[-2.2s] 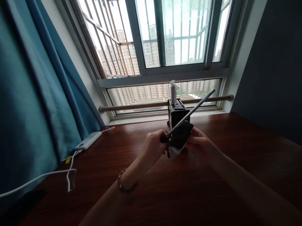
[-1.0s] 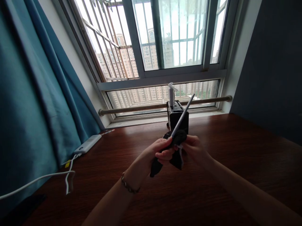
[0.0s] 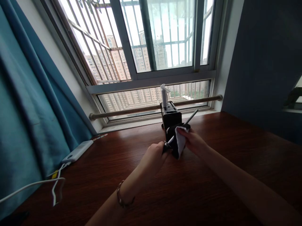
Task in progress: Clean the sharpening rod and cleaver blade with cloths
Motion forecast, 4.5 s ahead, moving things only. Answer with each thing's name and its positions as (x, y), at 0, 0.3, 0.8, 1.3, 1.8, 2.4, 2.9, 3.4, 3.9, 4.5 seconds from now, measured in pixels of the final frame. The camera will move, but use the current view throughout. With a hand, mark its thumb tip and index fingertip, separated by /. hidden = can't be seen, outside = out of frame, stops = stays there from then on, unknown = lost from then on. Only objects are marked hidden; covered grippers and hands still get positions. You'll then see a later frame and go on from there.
sharpening rod with black handle: (173, 139) (178, 136) (175, 136) (175, 136) (168, 132) (170, 137) (183, 128) (183, 131) (182, 128) (176, 129)
gray and black cloth: (178, 138) (193, 124) (198, 122) (200, 119) (197, 122) (196, 120) (178, 139) (175, 145) (178, 139) (186, 132)
left hand: (169, 151)/(167, 154) (174, 153)/(170, 158) (167, 148)/(163, 151) (167, 152)/(161, 155) (151, 141)/(149, 144) (162, 148)/(159, 152) (162, 152)/(165, 151) (163, 149)/(164, 151) (168, 144)/(164, 154) (160, 144)/(156, 143)
right hand: (178, 130)/(178, 130) (193, 115)/(194, 115) (201, 111)/(203, 111) (205, 110)/(205, 109) (199, 112)/(199, 112) (201, 112)/(201, 112) (176, 133)/(176, 130) (171, 139)/(171, 136) (176, 132)/(176, 130) (186, 121)/(186, 120)

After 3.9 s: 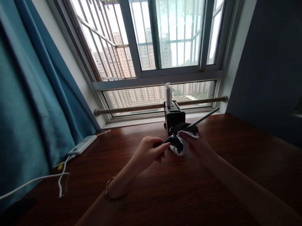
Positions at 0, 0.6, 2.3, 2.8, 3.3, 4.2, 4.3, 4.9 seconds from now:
sharpening rod with black handle: (186, 128) (180, 129) (175, 132) (186, 129) stops
gray and black cloth: (181, 138) (190, 132) (193, 129) (179, 144) (181, 145) (181, 147) stops
left hand: (171, 143)/(167, 152) (163, 143)/(159, 141) (163, 142)/(159, 152) (173, 141)/(170, 154) (171, 145)/(166, 149) (170, 142)/(168, 154) (171, 145)/(166, 155) (169, 146)/(165, 146)
right hand: (180, 132)/(180, 130) (191, 121)/(190, 120) (194, 119)/(196, 119) (178, 134)/(178, 135) (178, 135)/(178, 134) (177, 138)/(176, 134) stops

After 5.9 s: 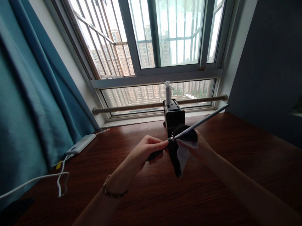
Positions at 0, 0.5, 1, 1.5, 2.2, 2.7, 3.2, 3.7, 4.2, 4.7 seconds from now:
sharpening rod with black handle: (190, 129) (185, 127) (186, 127) (184, 126) (182, 125) (181, 125) (185, 129) (191, 132) (191, 132) (172, 115)
gray and black cloth: (182, 147) (180, 144) (179, 144) (182, 144) (181, 143) (183, 141) (196, 128) (214, 117) (220, 115) (209, 126)
left hand: (169, 142)/(168, 156) (171, 144)/(168, 148) (170, 145)/(168, 148) (171, 145)/(169, 150) (172, 142)/(169, 153) (172, 138)/(173, 151) (174, 147)/(172, 151) (178, 149)/(174, 156) (176, 142)/(176, 157) (160, 131)/(164, 141)
right hand: (176, 141)/(175, 136) (177, 136)/(174, 131) (177, 138)/(173, 132) (176, 135)/(177, 135) (176, 137)/(177, 136) (177, 134)/(179, 135) (193, 118)/(194, 118) (215, 109)/(218, 108) (221, 107)/(224, 106) (205, 125)/(206, 120)

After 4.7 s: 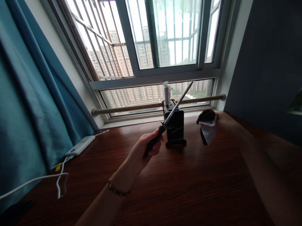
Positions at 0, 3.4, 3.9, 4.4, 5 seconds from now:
sharpening rod with black handle: (171, 115) (171, 92) (171, 97) stops
gray and black cloth: (207, 126) (202, 159) (202, 159) (202, 159) (203, 155)
right hand: (203, 125)/(205, 119) (168, 89)/(171, 88) (168, 100)/(169, 99) (191, 131)/(188, 130) (200, 165)/(194, 165)

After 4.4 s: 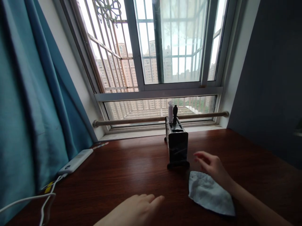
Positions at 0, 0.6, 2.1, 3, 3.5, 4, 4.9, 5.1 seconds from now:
gray and black cloth: (210, 193) (211, 188) (212, 189) (198, 184) (187, 179) (203, 196) (218, 179) (220, 177)
cleaver with white-wrapped handle: (170, 112) (170, 112) (167, 95) (167, 147) (182, 164) (194, 182) (192, 191) (191, 194)
right hand: (197, 157)/(194, 155) (207, 199)/(201, 200) (206, 197)/(202, 199) unknown

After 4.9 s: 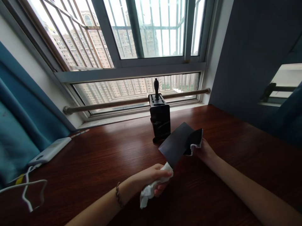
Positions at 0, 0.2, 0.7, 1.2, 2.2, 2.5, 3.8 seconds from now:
gray and black cloth: (194, 141) (197, 140) (199, 137) (174, 159) (186, 149) (173, 161) (173, 161)
cleaver with white-wrapped handle: (172, 154) (171, 156) (170, 158) (171, 164) (170, 167) (169, 170) (168, 174)
left hand: (172, 174)/(167, 181) (170, 180)/(170, 187) (168, 185)/(159, 180) (166, 188)/(160, 184) (168, 192)/(163, 187) (168, 191)/(161, 189) (168, 192)/(161, 190)
right hand: (193, 137)/(191, 136) (195, 135)/(193, 134) (199, 135)/(200, 133) (175, 165)/(169, 159) (184, 151)/(180, 143) (173, 169)/(163, 161) (173, 170)/(164, 160)

